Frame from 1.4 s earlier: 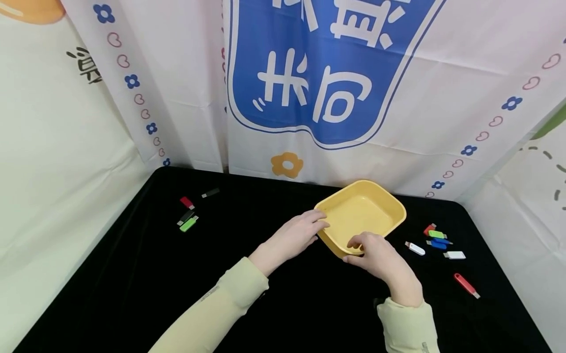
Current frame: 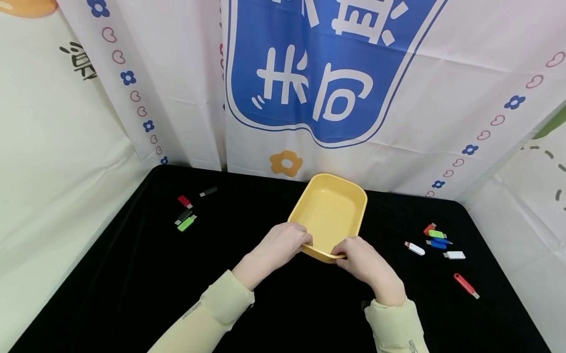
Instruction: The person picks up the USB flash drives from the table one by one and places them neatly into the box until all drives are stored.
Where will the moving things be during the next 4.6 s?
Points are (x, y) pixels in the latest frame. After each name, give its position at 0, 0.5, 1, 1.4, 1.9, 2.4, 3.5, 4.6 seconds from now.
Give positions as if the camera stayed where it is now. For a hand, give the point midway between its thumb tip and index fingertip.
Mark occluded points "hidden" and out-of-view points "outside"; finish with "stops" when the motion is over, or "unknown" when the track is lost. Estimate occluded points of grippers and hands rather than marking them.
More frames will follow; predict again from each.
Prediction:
yellow plastic box: (328, 217) (319, 216) (312, 216) (309, 216) stops
left hand: (298, 245) (292, 249) (290, 254) (288, 254) (288, 255) (288, 255) (280, 243) (211, 213)
right hand: (325, 261) (320, 260) (313, 260) (312, 261) (314, 260) (312, 260) stops

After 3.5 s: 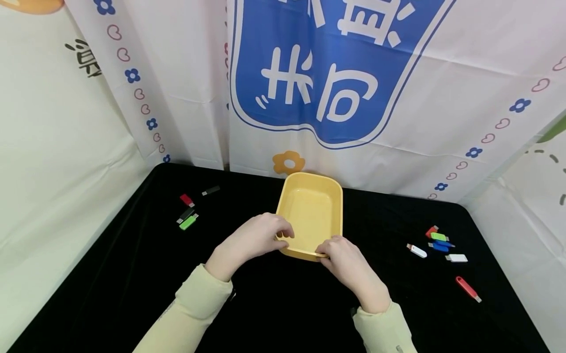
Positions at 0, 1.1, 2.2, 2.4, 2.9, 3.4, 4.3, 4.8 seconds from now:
black USB flash drive: (186, 216) (186, 216) (186, 216) (189, 213) (195, 211) (196, 205) hidden hidden
left hand: (282, 243) (213, 212) (173, 216) (177, 215) (185, 213) (190, 205) (226, 188) (254, 196)

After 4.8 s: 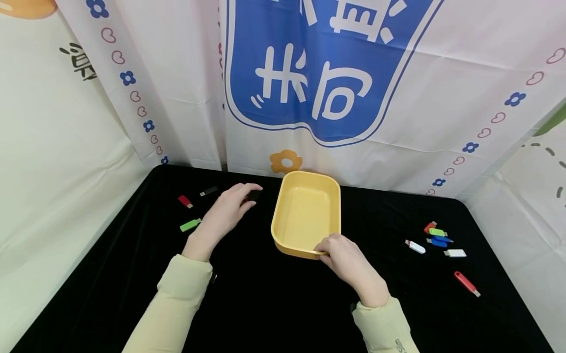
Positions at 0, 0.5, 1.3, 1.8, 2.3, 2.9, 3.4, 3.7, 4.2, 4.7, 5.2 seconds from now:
left hand: (252, 196) (272, 205) (290, 204) (293, 206) (291, 204) (290, 200) (291, 196) (290, 194) (287, 195) (285, 197) (283, 199)

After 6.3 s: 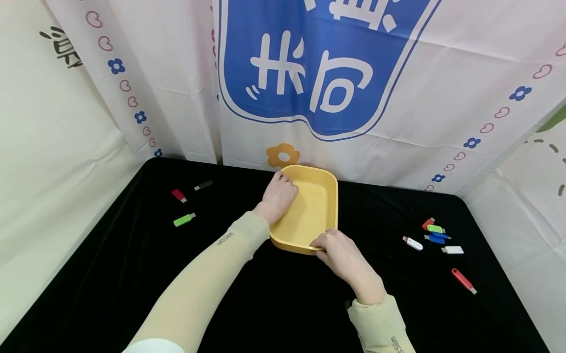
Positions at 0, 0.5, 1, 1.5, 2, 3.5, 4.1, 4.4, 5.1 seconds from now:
green USB flash drive: (184, 220) (184, 220) (184, 220) (184, 220) (184, 220) (186, 218) (197, 212) (205, 203) (231, 189)
left hand: (282, 193) (286, 178) (285, 180) (265, 186) (240, 192) (177, 216) (190, 213) (199, 203) (227, 189)

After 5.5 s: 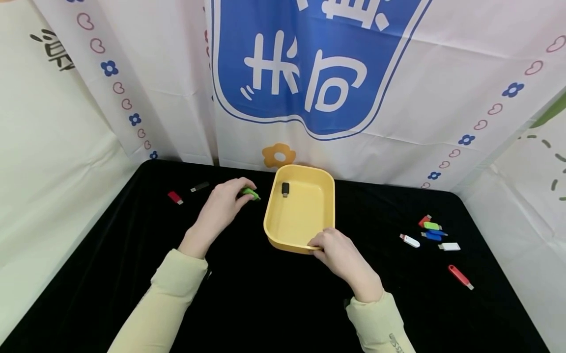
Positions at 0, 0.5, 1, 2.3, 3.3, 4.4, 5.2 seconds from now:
green USB flash drive: (250, 193) (269, 198) (288, 209) (295, 201) (294, 192) stops
left hand: (246, 193) (267, 199) (285, 210) (290, 198) (287, 190) (285, 170) (274, 183)

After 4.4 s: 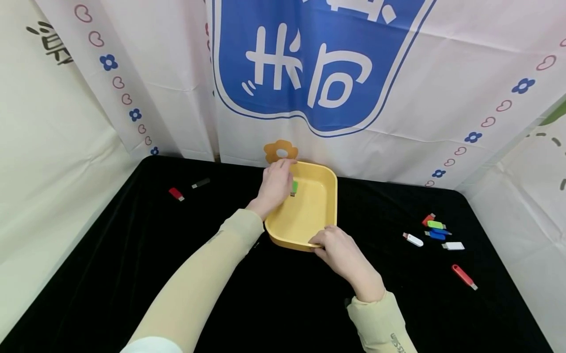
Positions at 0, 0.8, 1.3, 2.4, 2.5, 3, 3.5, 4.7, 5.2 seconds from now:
dark red USB flash drive: (176, 194) (176, 194) (176, 194) (184, 196) (185, 196) (186, 202) (195, 191) (240, 187) (250, 187)
left hand: (287, 167) (275, 180) (248, 186) (175, 195) (174, 195) (174, 204) (190, 195) (238, 189) (247, 190)

